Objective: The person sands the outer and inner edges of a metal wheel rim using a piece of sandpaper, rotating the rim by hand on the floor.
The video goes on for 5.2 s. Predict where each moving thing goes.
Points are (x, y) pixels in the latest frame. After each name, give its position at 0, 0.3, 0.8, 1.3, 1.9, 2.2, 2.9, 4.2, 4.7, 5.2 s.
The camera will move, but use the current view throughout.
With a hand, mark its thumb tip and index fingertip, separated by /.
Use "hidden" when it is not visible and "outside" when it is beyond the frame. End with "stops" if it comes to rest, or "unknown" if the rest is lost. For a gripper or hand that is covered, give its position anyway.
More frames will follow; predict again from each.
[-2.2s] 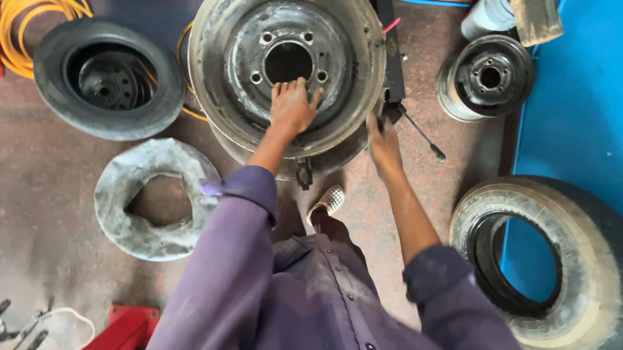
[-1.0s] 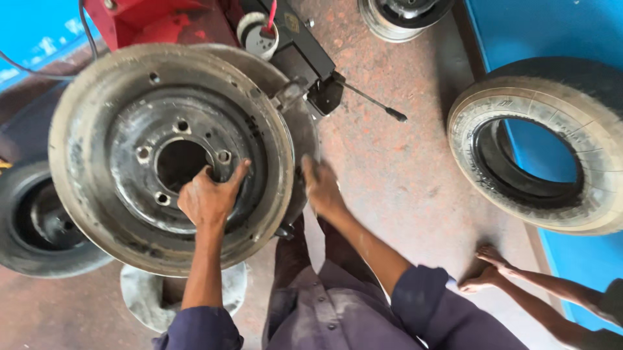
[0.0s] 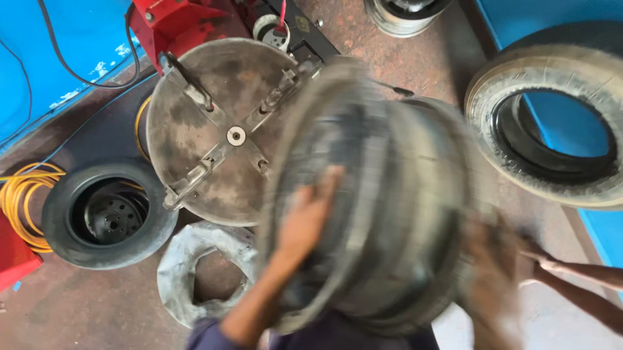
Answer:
metal wheel rim: (370, 204) (421, 218) (410, 199) (414, 202) (400, 200) (400, 171) (400, 212) (399, 220) stops
piece of reddish-brown and blue sandpaper: hidden hidden (176, 46) (176, 46) (217, 41) (239, 98) (379, 286) (352, 233) (419, 226) (430, 222)
left hand: (321, 203)/(334, 171) (393, 180)/(380, 186) (391, 161)/(391, 171) (398, 181)/(390, 185) (303, 39)/(294, 27) (356, 106)/(352, 80) (413, 186)/(409, 188) (404, 201)/(404, 209) (387, 204)/(394, 206) (393, 203)/(402, 204)
right hand: (481, 228)/(490, 215) (489, 245)/(477, 248) (440, 207)/(438, 215) (447, 214)/(440, 232) (425, 214)/(424, 216) (427, 208)/(422, 210) (411, 234)/(411, 241) (382, 214)/(396, 223) (417, 210)/(420, 216) (429, 207)/(429, 212)

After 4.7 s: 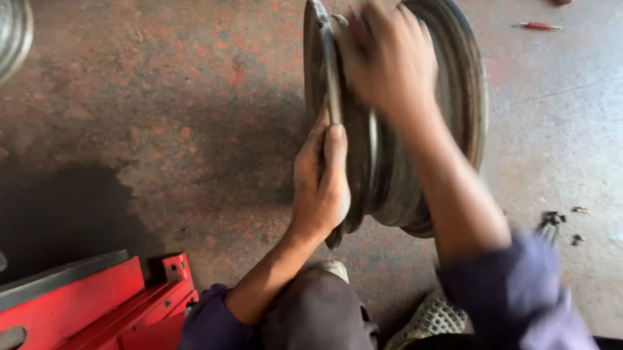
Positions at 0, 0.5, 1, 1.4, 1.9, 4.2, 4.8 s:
metal wheel rim: (394, 117) (393, 106) (388, 104) (387, 104) (394, 93) (395, 77) (403, 89)
piece of reddish-brown and blue sandpaper: (358, 31) (354, 3) (377, 108) (373, 104) hidden (347, 156) (362, 113)
left hand: (334, 129)/(332, 99) (333, 111)/(332, 78) (331, 91)/(338, 66) (329, 94)/(331, 64) (343, 182)/(349, 173) outside (325, 49)/outside
right hand: (347, 32)/(363, 23) outside (364, 93)/(391, 61) (356, 91)/(385, 62) (354, 36)/(380, 2) (352, 122)/(371, 102) (357, 79)/(383, 46)

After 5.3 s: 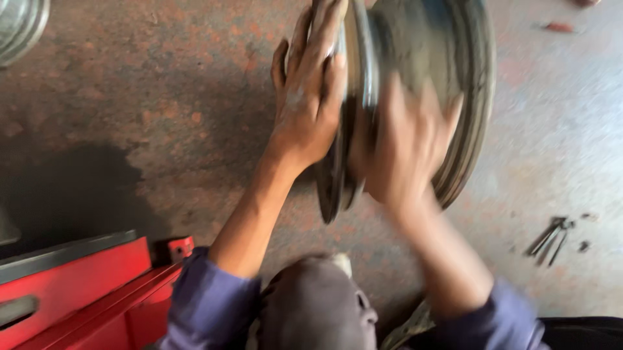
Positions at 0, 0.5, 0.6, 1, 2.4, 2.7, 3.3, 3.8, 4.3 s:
metal wheel rim: (401, 92) (402, 102) (403, 94) (391, 99) (399, 78) (407, 83) (382, 76) (382, 88) (378, 77)
piece of reddish-brown and blue sandpaper: (368, 131) (364, 89) (363, 81) (360, 47) (361, 125) (376, 111) (356, 67) (338, 27) (346, 144)
left hand: (332, 61)/(335, 14) (338, 67)/(324, 21) (350, 133)/(327, 95) (333, 144)/(338, 159) (329, 38)/(321, 4) (336, 37)/(332, 2) (328, 134)/(336, 135) (306, 60)/(300, 28) (305, 49)/(312, 24)

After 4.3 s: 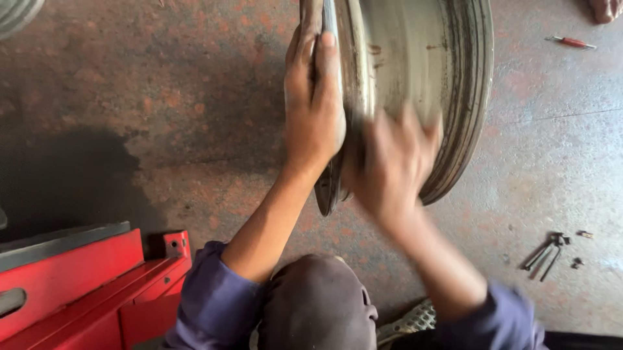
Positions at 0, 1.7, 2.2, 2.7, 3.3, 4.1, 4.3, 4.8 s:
metal wheel rim: (399, 86) (403, 98) (393, 82) (393, 99) (394, 77) (396, 79) (410, 82) (384, 89)
piece of reddish-brown and blue sandpaper: (358, 151) (355, 169) (358, 103) (361, 36) (348, 115) (361, 132) (364, 137) (374, 149)
left hand: (328, 48)/(336, 22) (331, 48)/(327, 17) (338, 147)/(343, 155) (325, 70)/(312, 30) (321, 32)/(333, 21) (327, 178)/(333, 170) (330, 190)/(338, 187) (327, 128)/(338, 142)
right hand: (353, 109)/(361, 86) (360, 143)/(364, 115) unknown

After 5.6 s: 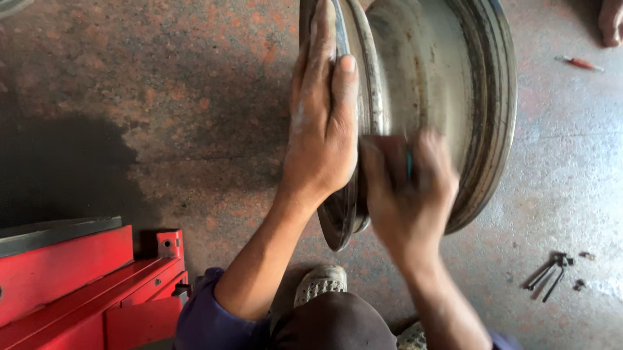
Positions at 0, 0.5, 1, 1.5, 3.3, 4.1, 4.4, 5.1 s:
metal wheel rim: (409, 112) (401, 117) (402, 116) (402, 106) (411, 134) stops
piece of reddish-brown and blue sandpaper: (394, 158) (374, 45) (378, 46) (386, 134) (384, 51) (391, 132) (383, 41) (494, 250)
left hand: (347, 64)/(325, 15) (341, 64)/(322, 18) (339, 70)/(321, 19) (343, 80)/(326, 26) (344, 72)/(334, 28) (349, 106)/(333, 56) (348, 96)/(332, 51) (347, 256)/(351, 240)
right hand: (374, 133)/(389, 137) (360, 56)/(381, 31) (379, 83)/(403, 43) (374, 97)/(394, 70) (372, 75)/(403, 36) (384, 120)/(406, 89) (376, 36)/(386, 14) (528, 243)/(502, 235)

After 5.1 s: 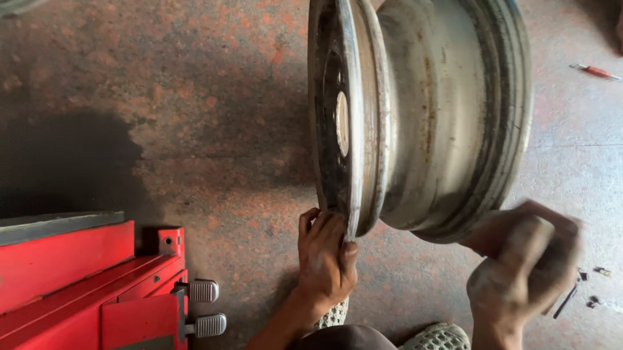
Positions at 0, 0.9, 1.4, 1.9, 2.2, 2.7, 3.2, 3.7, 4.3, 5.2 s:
metal wheel rim: (419, 115) (409, 116) (401, 117) (406, 118) (406, 121) (435, 130) (467, 134) (414, 133) (430, 127) (432, 119)
piece of reddish-brown and blue sandpaper: (501, 231) (381, 176) (376, 73) (386, 73) (392, 73) (415, 60) hidden hidden (393, 27) (475, 252)
left hand: (352, 237)/(356, 224) (344, 90)/(330, 41) (345, 95)/(331, 45) (352, 91)/(336, 42) (344, 76)/(331, 31) (377, 80)/(387, 65) (496, 82)/(488, 55) (472, 44)/(454, 16) (349, 55)/(340, 25) (344, 185)/(334, 151)
right hand: (536, 224)/(510, 218) (377, 132)/(380, 114) (374, 86)/(383, 58) unknown

